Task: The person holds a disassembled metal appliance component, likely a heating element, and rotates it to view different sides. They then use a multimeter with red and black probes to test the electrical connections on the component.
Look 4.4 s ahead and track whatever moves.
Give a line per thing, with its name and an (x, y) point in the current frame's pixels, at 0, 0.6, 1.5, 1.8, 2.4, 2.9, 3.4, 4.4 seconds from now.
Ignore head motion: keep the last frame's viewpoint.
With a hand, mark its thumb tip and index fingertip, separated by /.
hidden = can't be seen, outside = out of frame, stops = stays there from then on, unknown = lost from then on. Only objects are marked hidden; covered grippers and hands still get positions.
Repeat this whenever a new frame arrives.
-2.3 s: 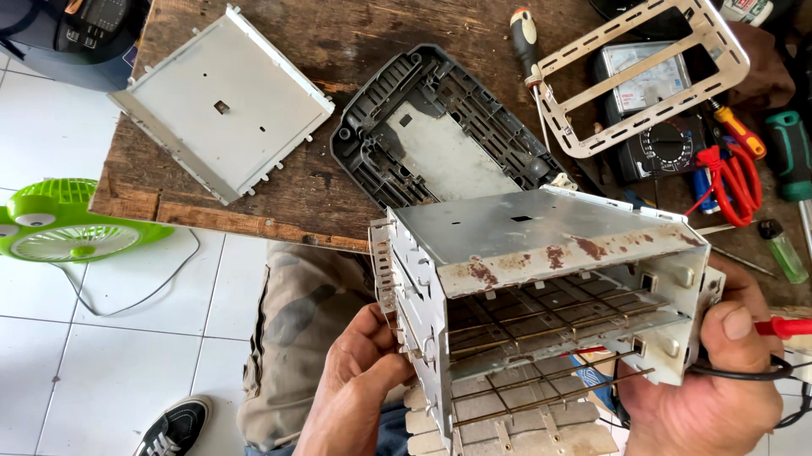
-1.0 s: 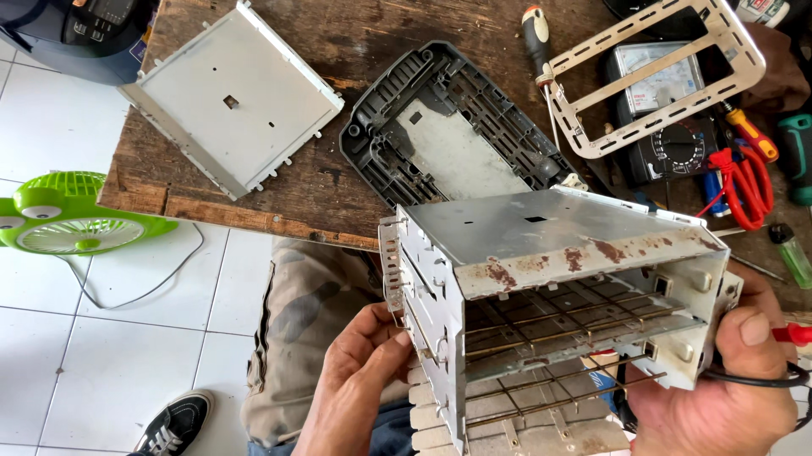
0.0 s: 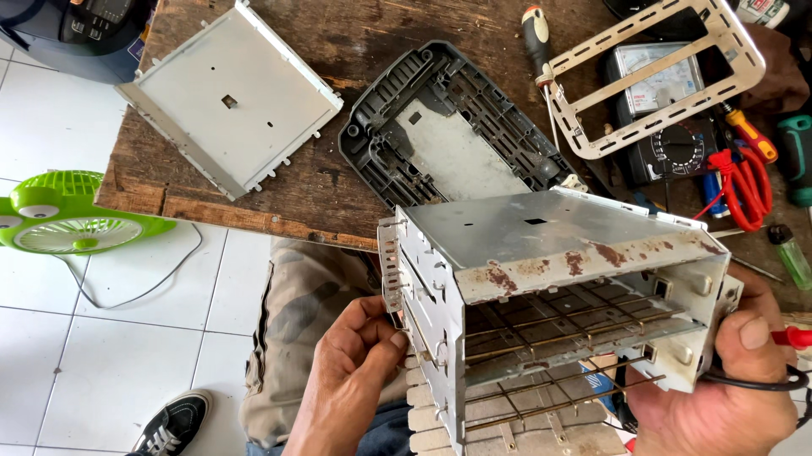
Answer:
left hand: (398, 341)/(404, 317) (404, 335)/(421, 330) (415, 339)/(424, 328) (403, 341)/(416, 326) (400, 343)/(413, 330) (410, 341)/(418, 322) (416, 345)/(421, 330) (402, 333)/(408, 329)

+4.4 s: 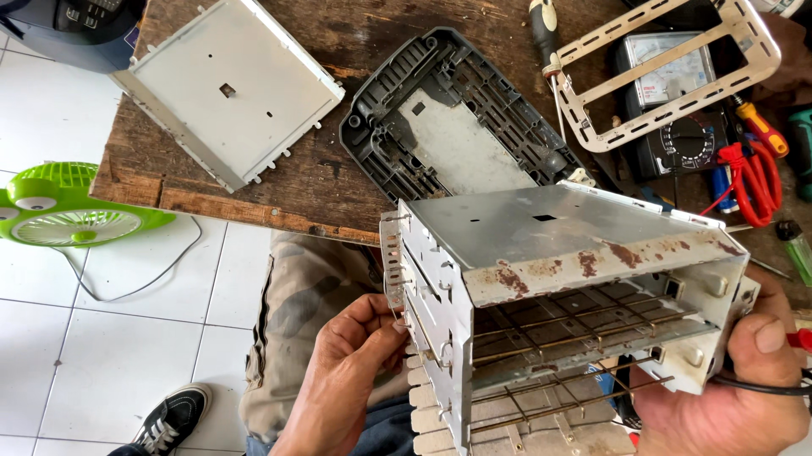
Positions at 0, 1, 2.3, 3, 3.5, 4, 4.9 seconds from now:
left hand: (406, 328)/(412, 324) (400, 337)/(401, 313) (396, 334)/(395, 314) (398, 332)/(397, 320) (415, 364)/(417, 344) (416, 356)/(416, 344) (421, 366)/(430, 343)
right hand: (754, 329)/(730, 276) (752, 328)/(732, 275) (755, 329)/(739, 278) (755, 328)/(731, 277) (759, 327)/(732, 274) (754, 327)/(734, 255) (757, 327)/(734, 266)

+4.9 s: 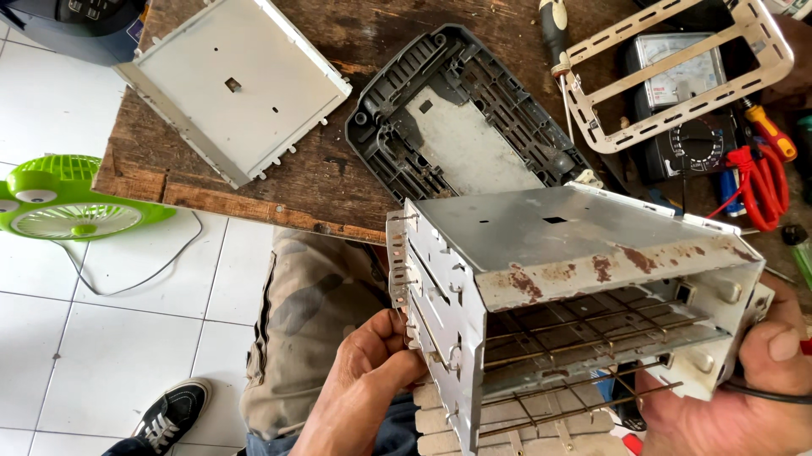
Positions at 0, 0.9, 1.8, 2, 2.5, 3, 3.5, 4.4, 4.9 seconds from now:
metal toaster chassis with heating elements: (579, 317) (571, 315) (565, 316) (566, 316) (565, 316) (566, 318) (566, 317) (562, 317) (557, 314)
left hand: (423, 366)/(433, 342) (438, 367)/(449, 311) (430, 366)/(447, 350) (428, 370)/(446, 357) (435, 361)/(450, 353) (436, 360)/(451, 346) (434, 361)/(449, 349) (440, 355)/(459, 347) (433, 357)/(447, 346)
right hand: (770, 333)/(744, 271) (772, 339)/(748, 275) (778, 347)/(741, 277) (777, 348)/(739, 279) (773, 346)/(741, 279) (772, 347)/(739, 279) (774, 349)/(738, 282) (771, 346)/(738, 280) (764, 344)/(734, 276)

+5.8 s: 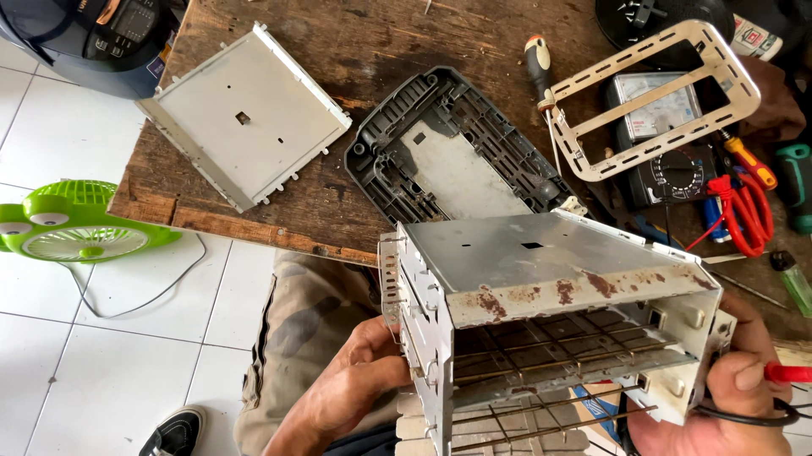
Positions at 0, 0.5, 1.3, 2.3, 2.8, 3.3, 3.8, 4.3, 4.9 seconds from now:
red and black multimeter probes: (788, 374) (786, 370) (780, 382) (791, 384) (802, 391) (785, 388) (783, 387) (783, 393) (811, 353)
left hand: (415, 385)/(440, 362) (416, 393)/(399, 303) (433, 383)/(428, 315) (417, 388)/(415, 372) (434, 393)/(430, 383) (427, 380)/(419, 377) (429, 378)/(423, 368) (430, 379)/(420, 375) (434, 378)/(440, 369)
right hand: (746, 366)/(706, 292) (741, 355)/(715, 299) (733, 377)/(714, 307) (744, 378)/(709, 309) (762, 389)/(721, 317) (747, 385)/(706, 311) (733, 383)/(700, 307) (734, 388)/(702, 310) (761, 341)/(719, 292)

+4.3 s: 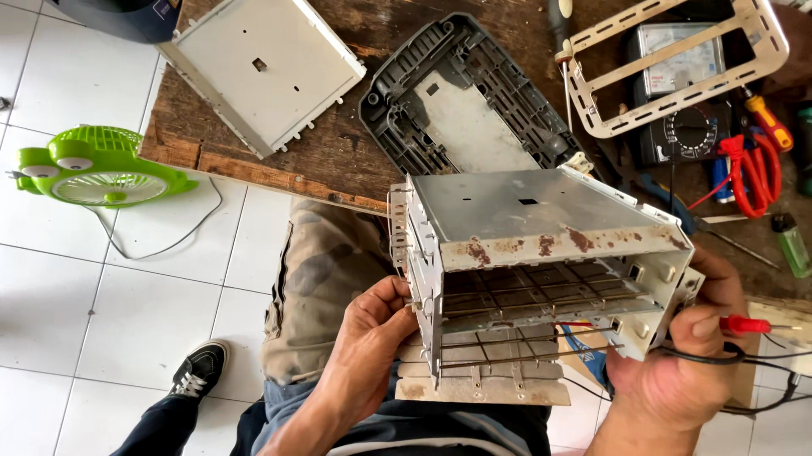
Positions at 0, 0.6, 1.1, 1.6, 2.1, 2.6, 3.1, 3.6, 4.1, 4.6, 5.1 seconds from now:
metal toaster chassis with heating elements: (538, 284) (550, 270) (555, 245) (549, 250) (548, 251) (548, 252) (548, 255) (552, 251) (553, 254) stops
red and black multimeter probes: (745, 327) (775, 291) (793, 257) (782, 263) (777, 267) (780, 268) (784, 273) (785, 271) (781, 274) (773, 282) (772, 284)
left hand: (434, 313)/(426, 309) (438, 310)/(443, 303) (438, 293)/(443, 293) (436, 294)/(436, 288) (437, 292)/(431, 289) (434, 293)/(439, 288) (411, 295)/(415, 274) (398, 289)/(401, 264) (403, 290)/(406, 261) (407, 296)/(409, 264) (404, 281)/(408, 262)
right hand: (701, 319)/(688, 257) (730, 279)/(704, 239) (748, 246)/(718, 210) (734, 259)/(706, 207) (733, 262)/(709, 218) (736, 260)/(703, 209) (741, 262)/(703, 214) (747, 257)/(706, 210) (739, 263)/(712, 256) (740, 271)/(704, 225) (737, 272)/(705, 225)

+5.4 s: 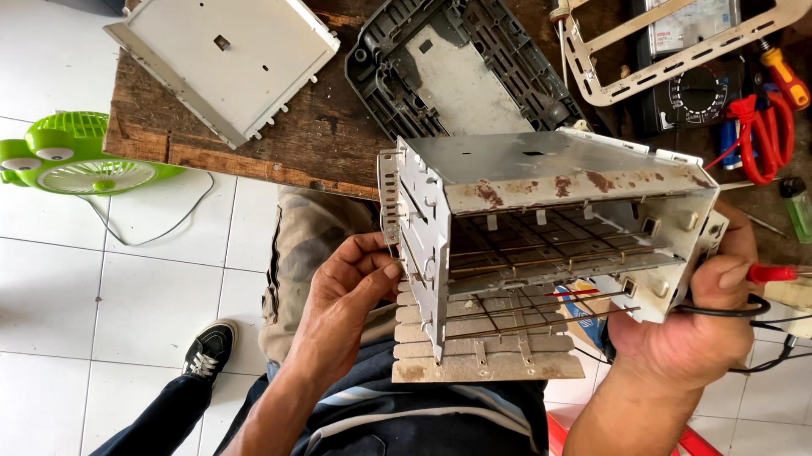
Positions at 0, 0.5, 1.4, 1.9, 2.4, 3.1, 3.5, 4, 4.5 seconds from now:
metal toaster chassis with heating elements: (543, 247) (540, 246) (549, 241) (571, 181) (602, 89) (555, 70) (546, 70) (529, 82) (517, 93)
red and black multimeter probes: (771, 274) (771, 273) (792, 253) outside outside outside outside (786, 283) (726, 400)
left hand: (395, 273)/(394, 251) (398, 272)/(403, 251) (407, 285)/(412, 260) (408, 271)/(417, 244) (399, 151)/(385, 210) (375, 145)/(372, 210) (369, 143)/(371, 208) (354, 163)/(376, 174) (365, 253)/(356, 214)
right hand: (734, 268)/(705, 205) (734, 268)/(706, 209) (752, 242)/(714, 197) outside/(746, 177) outside/(771, 140) (809, 66)/(752, 127) (787, 119)/(759, 109) (759, 272)/(711, 249) (670, 401)/(624, 363)

